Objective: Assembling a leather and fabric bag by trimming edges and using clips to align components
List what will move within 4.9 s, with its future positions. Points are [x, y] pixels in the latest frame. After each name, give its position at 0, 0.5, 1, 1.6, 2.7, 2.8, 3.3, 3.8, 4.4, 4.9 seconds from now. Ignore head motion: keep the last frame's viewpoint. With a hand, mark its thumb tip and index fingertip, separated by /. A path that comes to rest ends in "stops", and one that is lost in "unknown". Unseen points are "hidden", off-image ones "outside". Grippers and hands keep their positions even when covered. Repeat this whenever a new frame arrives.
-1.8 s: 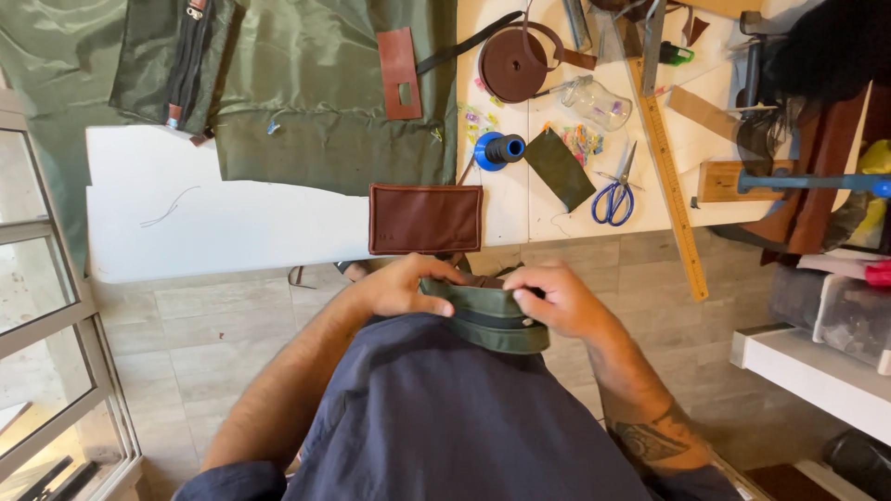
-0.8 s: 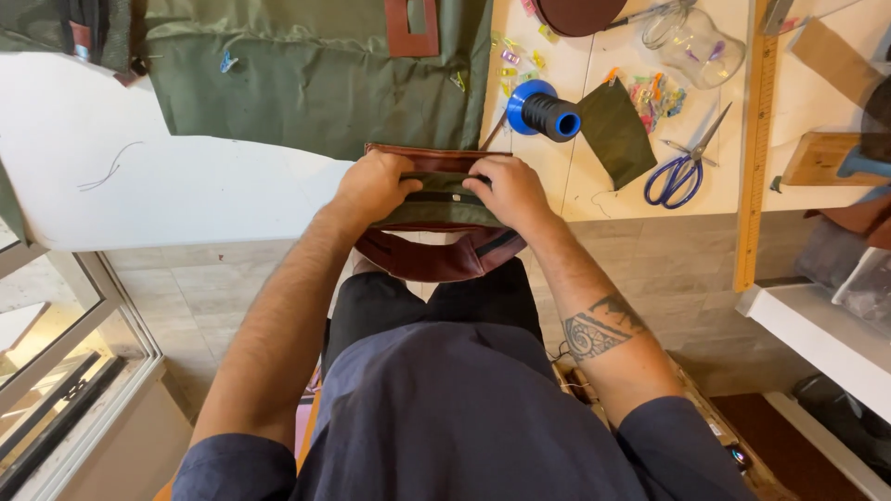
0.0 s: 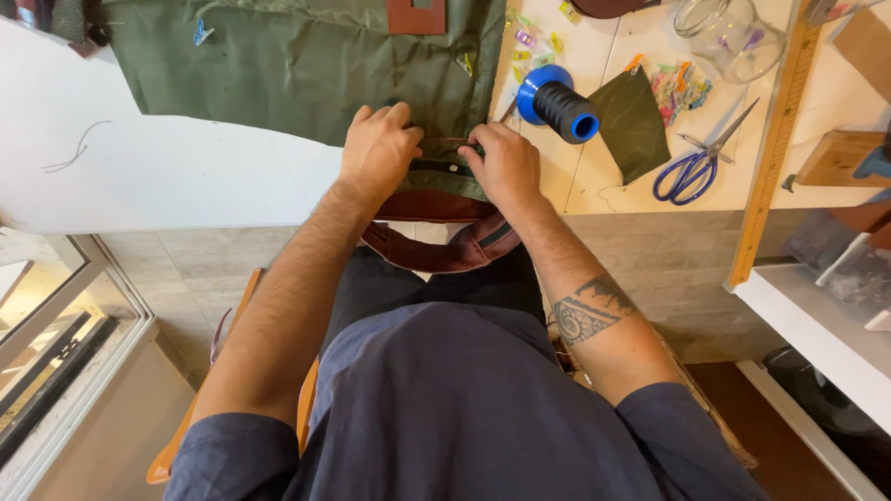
green fabric and leather zippered gusset loop: [437, 202] [444, 202] [441, 205] [434, 237] [456, 235] [458, 234] [455, 228] [443, 237] [446, 230] [439, 235]
brown leather panel with green lining: [434, 174] [441, 173] [440, 172] [439, 184] [472, 177] [472, 175] [470, 171] [454, 175] stops
purple sewing clip: hidden hidden hidden hidden hidden [670, 113] [681, 138] [475, 198] [444, 188] [439, 181]
left hand: [415, 157]/[410, 142] [423, 138]/[416, 139] [421, 164]/[420, 151] [418, 191]/[417, 184] [439, 192]/[431, 187] [439, 192]/[432, 187] [441, 188]/[432, 183] [442, 183]/[434, 180] [440, 181]/[428, 179] [434, 185]/[424, 180]
right hand: [464, 152]/[472, 145] [465, 153]/[473, 146] [462, 161]/[473, 157] [461, 200]/[471, 202] [671, 135]/[680, 133] [676, 113]/[681, 119] [682, 136]/[689, 137] [479, 195]/[477, 189] [447, 183]/[455, 182] [460, 183]/[469, 174]

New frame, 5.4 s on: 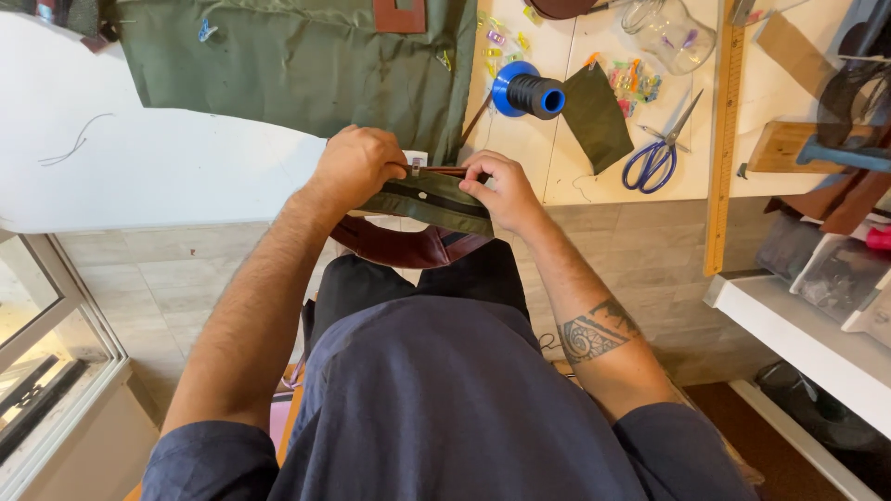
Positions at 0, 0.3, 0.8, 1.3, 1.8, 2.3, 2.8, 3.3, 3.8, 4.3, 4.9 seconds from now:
green fabric and leather zippered gusset loop: [418, 216] [408, 215] [401, 214] [401, 215] [401, 208] [400, 203] [394, 207] [393, 209] [391, 210] [389, 203] [381, 205]
brown leather panel with green lining: [434, 171] [343, 152] [334, 143] [335, 143] [337, 142] [340, 136] [335, 132] [334, 134] [332, 136] [317, 135] [308, 133]
orange sewing clip: hidden hidden hidden hidden hidden hidden [602, 146] [447, 165] [433, 166] [420, 167] hidden
left hand: [408, 175]/[400, 164] [429, 183]/[425, 171] [420, 179]/[413, 176] [431, 181]/[423, 175] [429, 180]/[421, 176] [428, 169]/[423, 174] [430, 174]/[420, 171] [430, 172]/[418, 172] [428, 177]/[415, 175] [415, 167]/[406, 165] [424, 174]/[422, 163]
right hand: [459, 182]/[468, 182] [454, 183]/[464, 187] [465, 198]/[469, 201] [465, 193]/[471, 191] [593, 138]/[597, 128] [598, 55]/[598, 61] [607, 143]/[614, 139] [449, 166]/[451, 155] [435, 168]/[437, 158] [453, 167]/[448, 151] [435, 175]/[439, 169]

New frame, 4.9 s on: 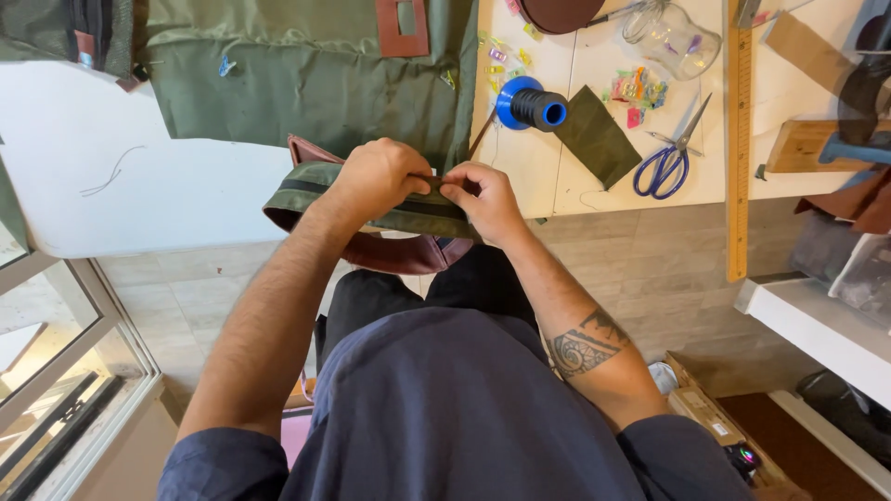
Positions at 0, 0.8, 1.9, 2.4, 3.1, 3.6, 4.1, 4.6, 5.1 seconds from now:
green fabric and leather zippered gusset loop: [387, 220] [404, 336] [423, 408] [408, 425] [405, 418] [411, 422] [397, 435] [366, 453] [364, 469]
brown leather panel with green lining: [315, 153] [346, 260] [415, 363] [369, 381] [379, 379] [359, 378] [372, 383] [367, 398] [362, 416]
left hand: [428, 188]/[426, 177] [383, 298]/[378, 283] [393, 377]/[383, 368] [349, 410]/[361, 369] [401, 387]/[395, 380] [385, 413]/[379, 396] [376, 474]/[317, 399] [348, 441]/[323, 393] [328, 456]/[297, 415]
right hand: [440, 188]/[443, 182] [438, 309]/[439, 309] [449, 368]/[471, 357] [433, 385]/[454, 383] [422, 385]/[426, 382] [430, 405]/[437, 391] [464, 383]/[464, 378] [412, 423]/[416, 412] [387, 419]/[386, 409]

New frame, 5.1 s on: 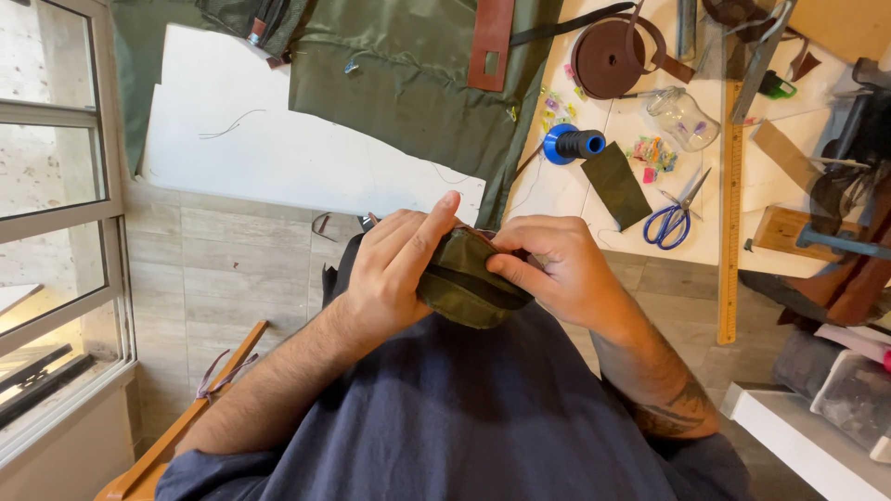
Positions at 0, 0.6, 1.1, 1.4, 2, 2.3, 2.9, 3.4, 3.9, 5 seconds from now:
green fabric and leather zippered gusset loop: [471, 278] [463, 285] [485, 286] [515, 276] [517, 281] [511, 276] [452, 212] [430, 218] [461, 234] [508, 240]
brown leather panel with green lining: [480, 234] [471, 241] [468, 230] [489, 219] [487, 231] [487, 225] [414, 187] [383, 179] [419, 184] [481, 195]
purple sewing clip: hidden hidden hidden [465, 193] [466, 213] [468, 211] [391, 169] [364, 172] [406, 179] [500, 192]
orange sewing clip: hidden hidden hidden hidden hidden hidden [388, 189] [365, 183] [407, 191] [570, 197]
yellow sewing clip: hidden hidden hidden hidden hidden hidden hidden [476, 193] [472, 231] hidden
left hand: [458, 247]/[457, 196] [464, 262]/[462, 214] [490, 302]/[503, 230] [506, 263]/[518, 243] [501, 258]/[509, 255] [490, 255]/[501, 253] [422, 215]/[434, 220] [407, 207]/[415, 224] [448, 227]/[442, 248] [445, 211]/[453, 190]
right hand: [488, 253]/[482, 256] [483, 265]/[482, 265] [491, 283]/[499, 273] [522, 287]/[520, 270] [536, 281]/[535, 271] [529, 282]/[528, 273] [503, 117]/[512, 107] [471, 192]/[475, 179] [468, 232]/[509, 231] [620, 232]/[616, 211]

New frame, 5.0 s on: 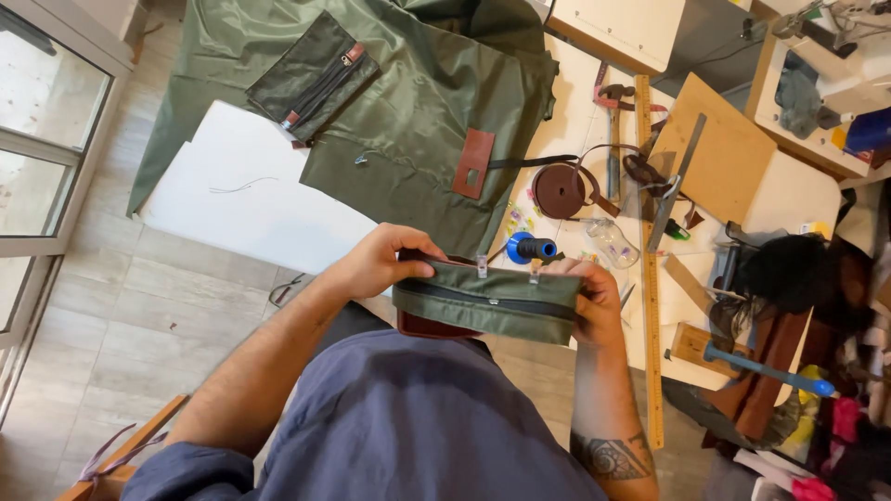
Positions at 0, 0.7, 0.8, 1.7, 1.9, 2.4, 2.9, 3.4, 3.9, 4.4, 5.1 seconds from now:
green fabric and leather zippered gusset loop: [484, 303] [440, 317] [438, 319] [395, 283] [394, 276] [420, 286] [440, 296] [423, 307] [411, 333] [424, 341] [423, 340]
brown leather panel with green lining: [466, 264] [467, 292] [461, 294] [421, 265] [419, 257] [441, 262] [453, 268] [451, 276] [442, 300] [451, 302] [436, 300]
purple sewing clip: [482, 264] hidden hidden [420, 283] [422, 276] hidden hidden hidden hidden hidden hidden
orange sewing clip: [535, 274] hidden hidden [450, 269] [450, 261] hidden hidden hidden hidden hidden hidden
yellow sewing clip: hidden hidden hidden hidden [511, 250] [447, 291] [446, 299] [462, 308] hidden hidden hidden
left hand: [436, 274]/[444, 259] [452, 307]/[438, 306] [435, 315]/[429, 311] [383, 289]/[376, 294] [388, 280]/[378, 289] [428, 287]/[412, 293] [448, 301]/[428, 304] [430, 312]/[425, 290] [399, 321]/[389, 318] [417, 320]/[409, 321] [419, 310]/[412, 309]
right hand: [571, 304]/[568, 290] [445, 313]/[448, 310] [451, 314]/[449, 303] [503, 242]/[499, 240] [497, 242]/[501, 244] [444, 291]/[458, 287] [443, 303]/[459, 297] [437, 318]/[441, 309] [434, 326]/[434, 323] [438, 327]/[442, 329] [433, 316]/[439, 328]

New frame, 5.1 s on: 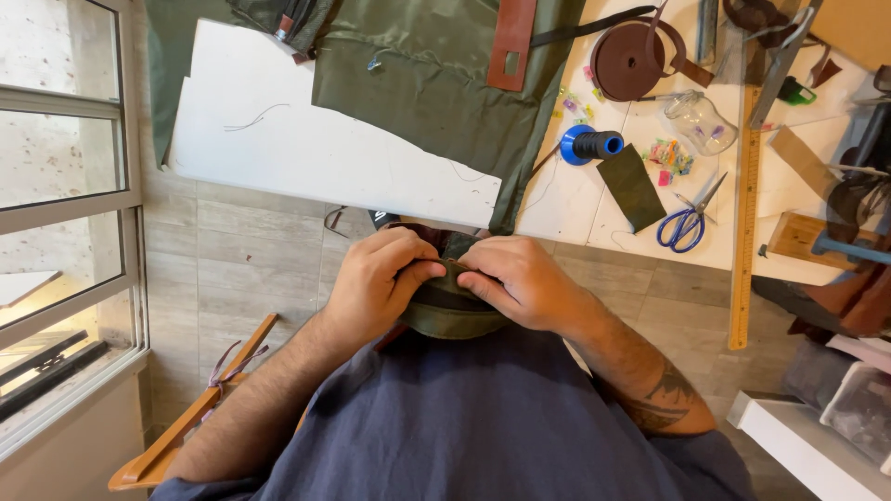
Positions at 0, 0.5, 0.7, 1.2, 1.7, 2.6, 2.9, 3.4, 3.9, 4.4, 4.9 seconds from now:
green fabric and leather zippered gusset loop: [448, 295] [433, 291] [445, 277] [457, 266] [465, 299] [484, 302] [489, 303] [502, 305] [504, 294] [487, 266] [554, 238]
brown leather panel with green lining: [459, 248] [462, 247] [476, 235] [495, 224] [482, 248] [496, 257] [503, 258] [526, 262] [533, 254] [510, 237] [556, 187]
purple sewing clip: hidden hidden hidden hidden hidden hidden hidden hidden hidden [539, 241] [582, 190]
orange sewing clip: hidden hidden hidden hidden hidden hidden hidden hidden hidden [564, 219] [603, 161]
yellow sewing clip: hidden hidden hidden hidden hidden hidden hidden [583, 248] [589, 228] [550, 197] [584, 146]
yellow sewing clip: hidden hidden hidden hidden hidden hidden hidden hidden hidden [514, 262] [563, 211]
left hand: [441, 260]/[434, 259] [399, 360]/[411, 261] [408, 318]/[425, 223] [444, 300]/[427, 211] [462, 265]/[470, 264] [484, 269]/[487, 256] [490, 271]/[491, 272] [500, 277]/[500, 278] [497, 286]/[499, 283] [458, 290]/[452, 285] [516, 246]/[507, 247]
right hand: [455, 271]/[466, 279] [470, 261]/[479, 269] [486, 251]/[492, 259] [504, 233]/[505, 247] [480, 264]/[481, 263] [495, 284]/[494, 286] [499, 288]/[498, 286] [516, 298]/[512, 290] [533, 302]/[527, 264] [644, 151]/[642, 143] [570, 109]/[568, 97]

